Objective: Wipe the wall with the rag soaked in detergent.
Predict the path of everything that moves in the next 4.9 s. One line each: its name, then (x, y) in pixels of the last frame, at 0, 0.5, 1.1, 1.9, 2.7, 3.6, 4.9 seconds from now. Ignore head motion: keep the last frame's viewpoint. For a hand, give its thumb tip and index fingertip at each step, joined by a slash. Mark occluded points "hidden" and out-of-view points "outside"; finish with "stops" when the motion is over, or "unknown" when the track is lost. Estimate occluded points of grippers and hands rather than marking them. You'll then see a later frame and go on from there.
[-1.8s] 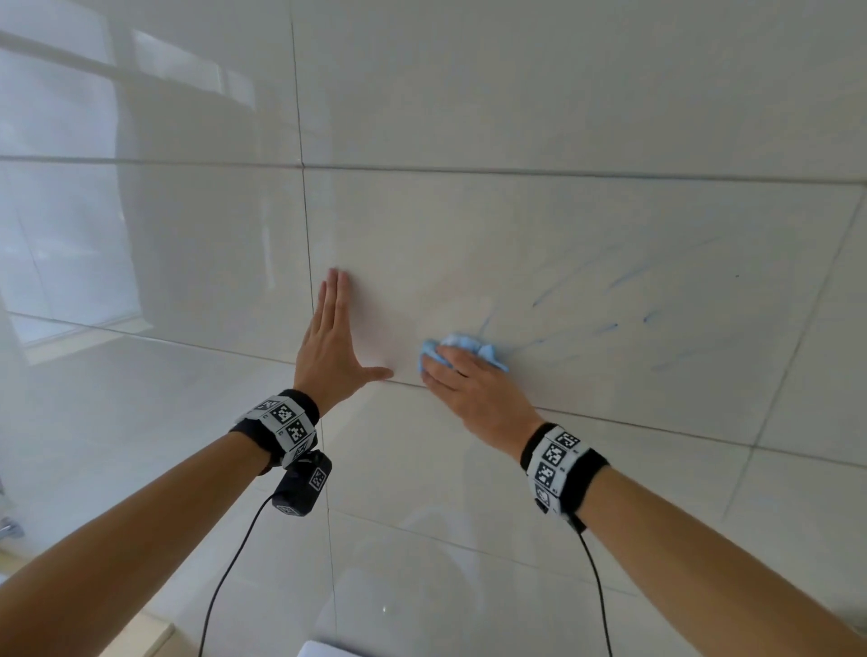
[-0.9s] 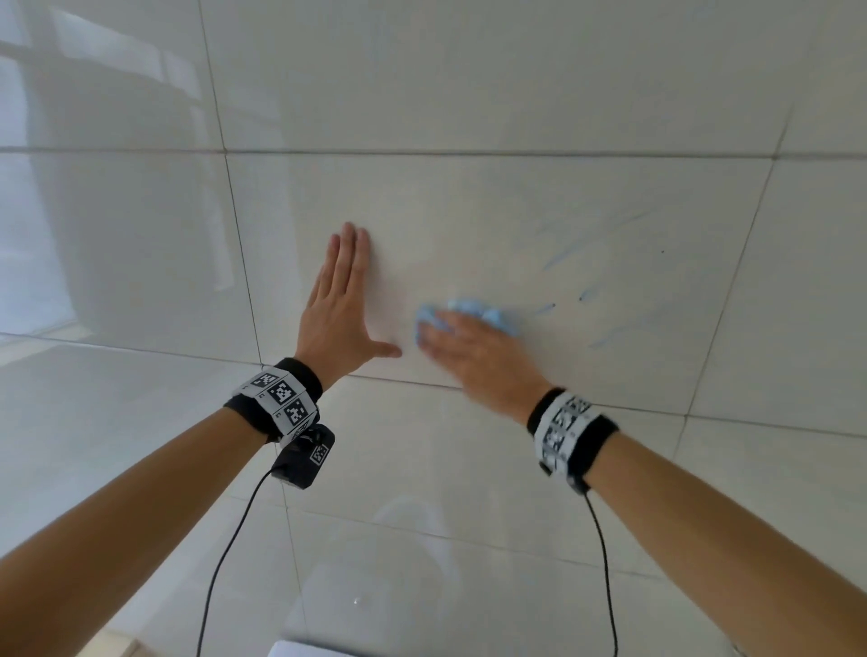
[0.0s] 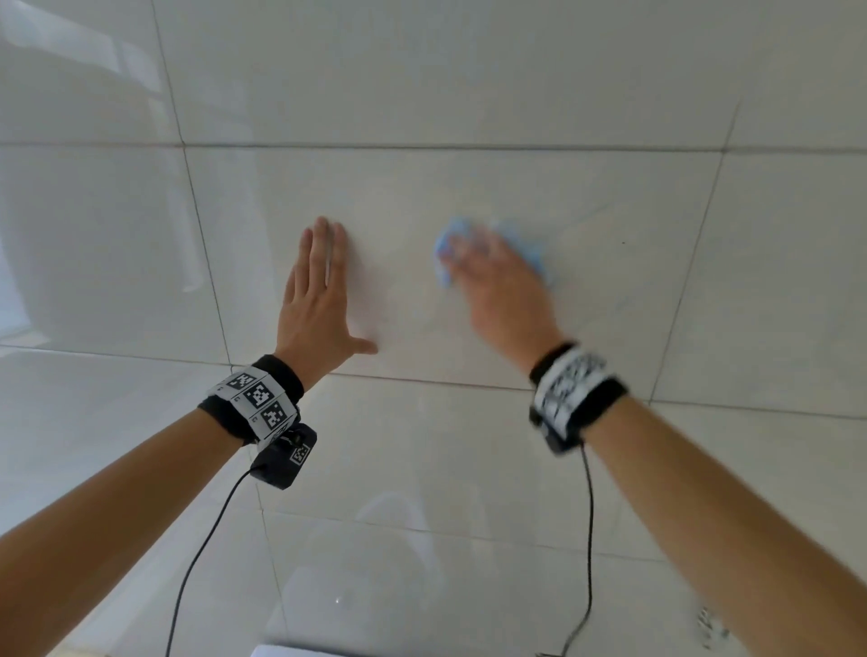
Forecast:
blue cleaning rag: (485, 249) (470, 293) (506, 148) (583, 101) (620, 160) (628, 206) (675, 244)
left hand: (381, 352)/(327, 228) (422, 343)/(370, 221) (412, 351)/(375, 224) (425, 353)/(390, 228) (454, 358)/(417, 228) (499, 360)/(472, 224) (534, 358)/(512, 227)
right hand: (470, 276)/(442, 250) (460, 324)/(428, 298) (493, 179)/(467, 149) (567, 128)/(546, 93) (602, 190)/(579, 152) (617, 233)/(584, 206) (653, 272)/(640, 229)

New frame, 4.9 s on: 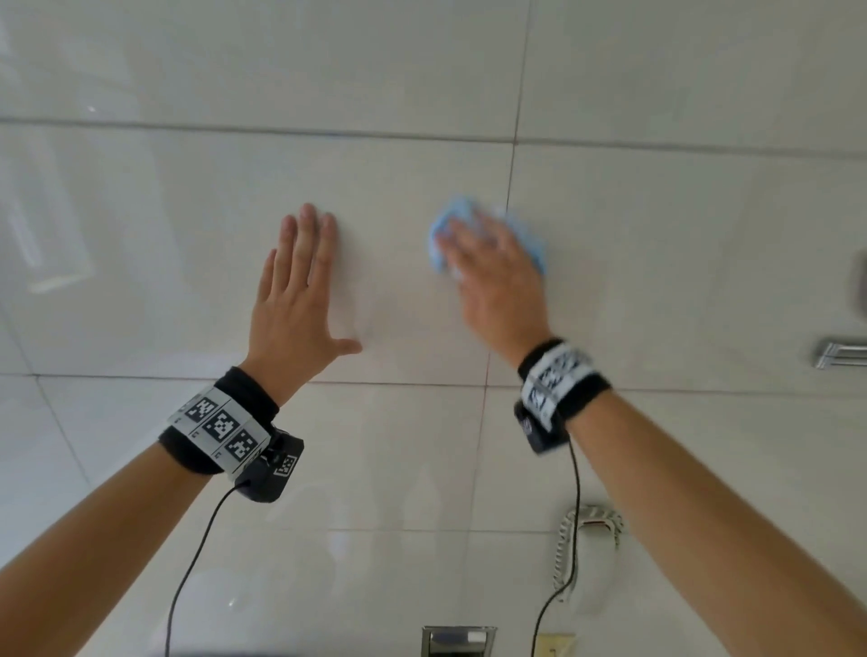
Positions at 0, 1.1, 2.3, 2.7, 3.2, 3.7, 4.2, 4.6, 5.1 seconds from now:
blue cleaning rag: (481, 236) (527, 195) outside outside outside outside (112, 34) outside outside
left hand: (362, 352)/(313, 218) (418, 348)/(381, 223) (273, 254)/(164, 100) (294, 245)/(174, 87) (248, 191)/(77, 52) (205, 187)/(8, 54) (138, 184)/outside (14, 230)/outside outside
right hand: (467, 263)/(444, 220) (499, 217)/(471, 185) (346, 7)/outside outside outside outside (117, 78)/(64, 53) outside outside

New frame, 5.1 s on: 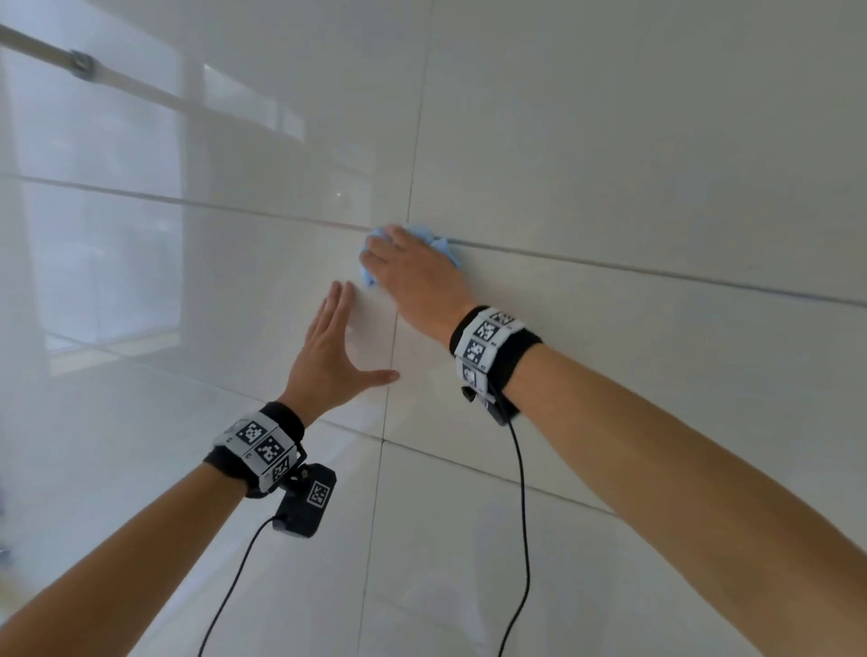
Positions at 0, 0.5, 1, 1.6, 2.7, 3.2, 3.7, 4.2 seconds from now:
blue cleaning rag: (408, 251) (419, 443) (423, 495) (622, 521) outside outside (682, 299) (546, 596)
left hand: (399, 375)/(340, 285) (310, 419)/(329, 337) (320, 470)/(350, 386) (454, 517)/(409, 467) (822, 563)/(759, 457) (736, 468)/(716, 390) (584, 459)/(564, 383) (537, 620)/(488, 483)
right hand: (397, 286)/(368, 264) (432, 486)/(395, 465) (421, 540)/(391, 514) (614, 541)/(580, 516) outside outside/(833, 364) (659, 332)/(636, 308) (541, 542)/(535, 519)

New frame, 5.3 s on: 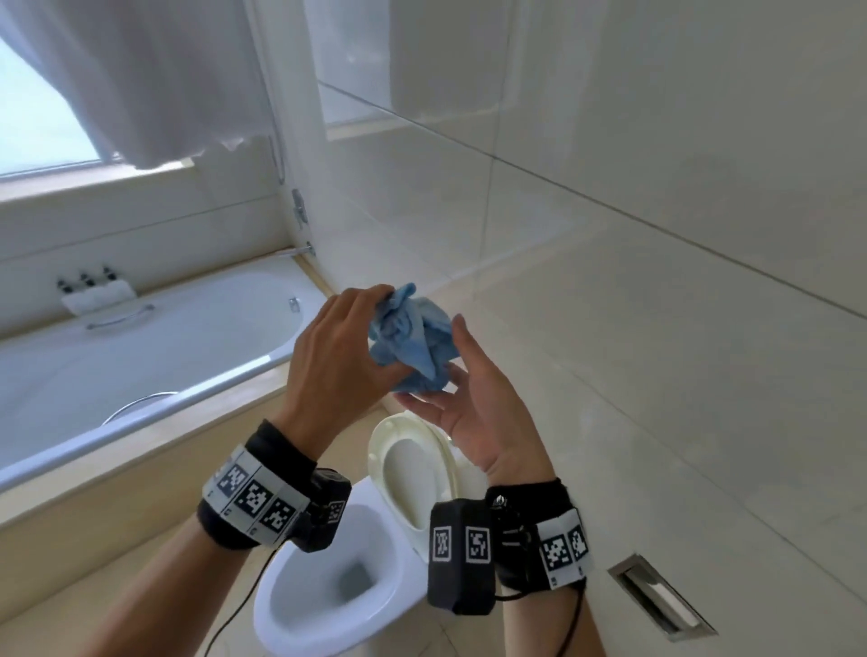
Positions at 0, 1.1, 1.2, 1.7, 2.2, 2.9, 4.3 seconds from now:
blue cleaning rag: (412, 341) outside outside hidden hidden hidden hidden
right hand: (451, 327)/(421, 333) outside outside unknown

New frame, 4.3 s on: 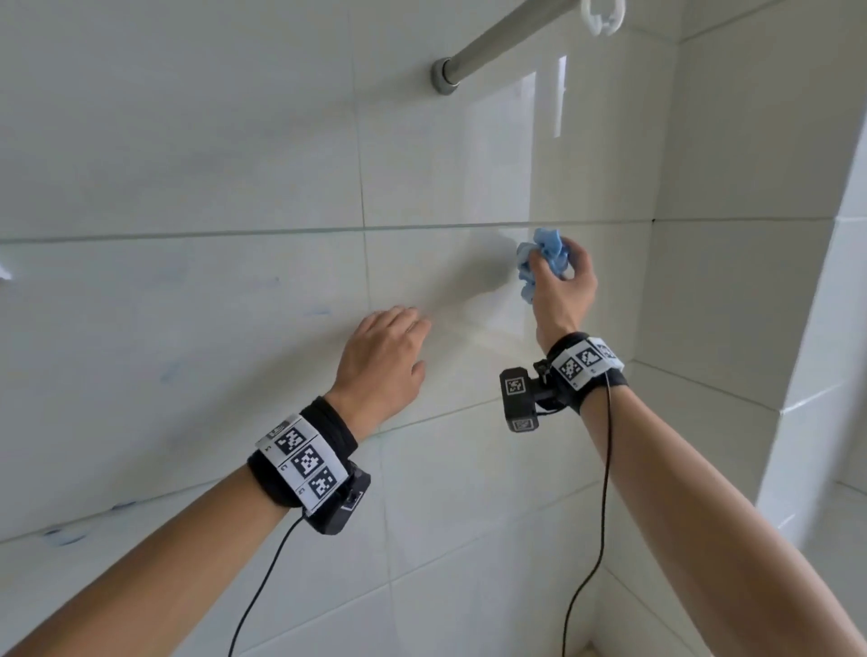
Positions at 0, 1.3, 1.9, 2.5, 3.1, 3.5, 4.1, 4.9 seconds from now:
blue cleaning rag: (545, 261) (488, 236) (401, 244) (469, 236) (447, 238) (408, 246) (359, 249) (255, 260)
left hand: (418, 360)/(422, 317) (388, 356)/(393, 319) (283, 321)/(291, 271) (235, 269)/(231, 201) (218, 258)/(215, 191) (202, 262)/(207, 195) (100, 261)/(139, 190) outside/(36, 169)
right hand: (535, 252)/(553, 240) (488, 245)/(488, 228) (403, 251)/(402, 236) (466, 244)/(468, 231) (458, 247)/(450, 239) (429, 257)/(414, 246) (375, 263)/(357, 246) (281, 270)/(261, 256)

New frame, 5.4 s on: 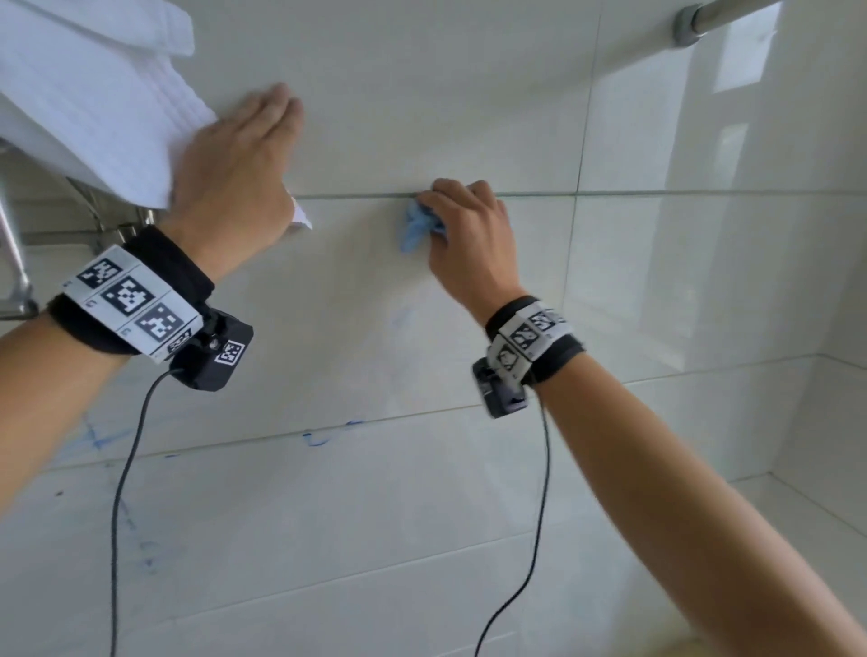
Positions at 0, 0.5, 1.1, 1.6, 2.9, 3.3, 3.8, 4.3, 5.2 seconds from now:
blue cleaning rag: (428, 225) (386, 237) (366, 237) (420, 258) (329, 278) (320, 258) (226, 249) (410, 224) (548, 235)
white textured towel: (108, 95) (108, 95) (108, 95) (108, 95) (55, 19) outside (61, 2) (47, 20) (157, 106)
left hand: (263, 172)/(286, 93) (270, 190)/(289, 98) (277, 201)/(293, 107) (326, 232)/(294, 118) (192, 203)/(231, 175) (182, 146)/(239, 66) (198, 155)/(250, 88) (212, 210)/(283, 154) (317, 323)/(326, 258)
right hand: (449, 232)/(427, 211) (404, 248)/(384, 223) (383, 250)/(361, 221) (432, 268)/(406, 243) (357, 281)/(334, 260) (328, 274)/(309, 252) (233, 256)/(214, 243) (423, 230)/(413, 208) (554, 255)/(553, 218)

